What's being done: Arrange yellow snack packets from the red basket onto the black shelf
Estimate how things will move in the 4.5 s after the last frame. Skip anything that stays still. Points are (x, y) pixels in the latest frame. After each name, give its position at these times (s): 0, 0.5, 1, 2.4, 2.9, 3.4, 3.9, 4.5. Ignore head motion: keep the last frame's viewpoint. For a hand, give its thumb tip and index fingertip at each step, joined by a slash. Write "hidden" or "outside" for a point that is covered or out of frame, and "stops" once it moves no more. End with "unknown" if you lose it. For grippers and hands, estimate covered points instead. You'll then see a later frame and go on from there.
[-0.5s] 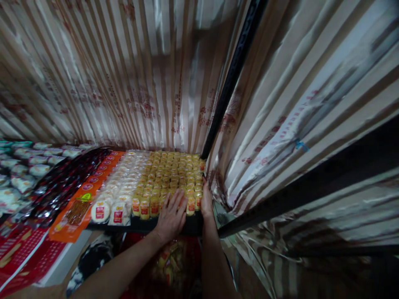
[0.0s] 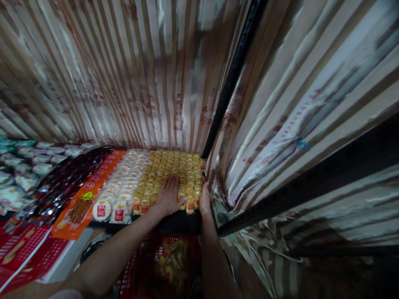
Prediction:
left hand: (185, 198)/(177, 180) (183, 202)/(176, 180) (182, 202)/(180, 180) (180, 198)/(179, 179) (180, 197)/(179, 178) (188, 200)/(188, 182) (188, 200)/(187, 182) (186, 199)/(192, 184)

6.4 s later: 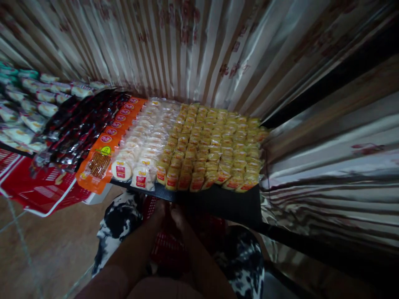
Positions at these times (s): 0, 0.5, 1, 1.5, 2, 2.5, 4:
yellow snack packet: hidden hidden (177, 216) (188, 239) (206, 242) (258, 172) (266, 140)

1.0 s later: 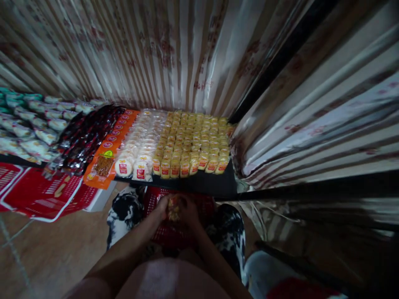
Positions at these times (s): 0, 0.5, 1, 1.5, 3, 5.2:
yellow snack packet: (173, 203) (182, 212) (193, 205) (223, 152) (232, 133) (231, 136)
left hand: (174, 197)/(176, 198) (182, 211)/(183, 209) (197, 212)/(196, 192) (226, 150)/(225, 138) (237, 135)/(238, 136) (184, 199)/(183, 199)
right hand: (180, 200)/(177, 196) (187, 213)/(185, 206) (198, 208)/(193, 195) (234, 167)/(234, 157) (235, 159)/(230, 151) (184, 202)/(181, 201)

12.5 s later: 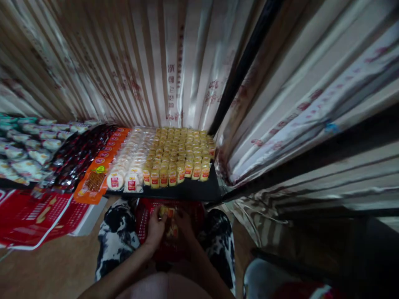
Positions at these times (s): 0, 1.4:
yellow snack packet: (167, 213) (220, 148)
left hand: (166, 213)/(163, 206) (221, 148)/(224, 142)
right hand: (175, 211)/(172, 211) (220, 164)/(222, 156)

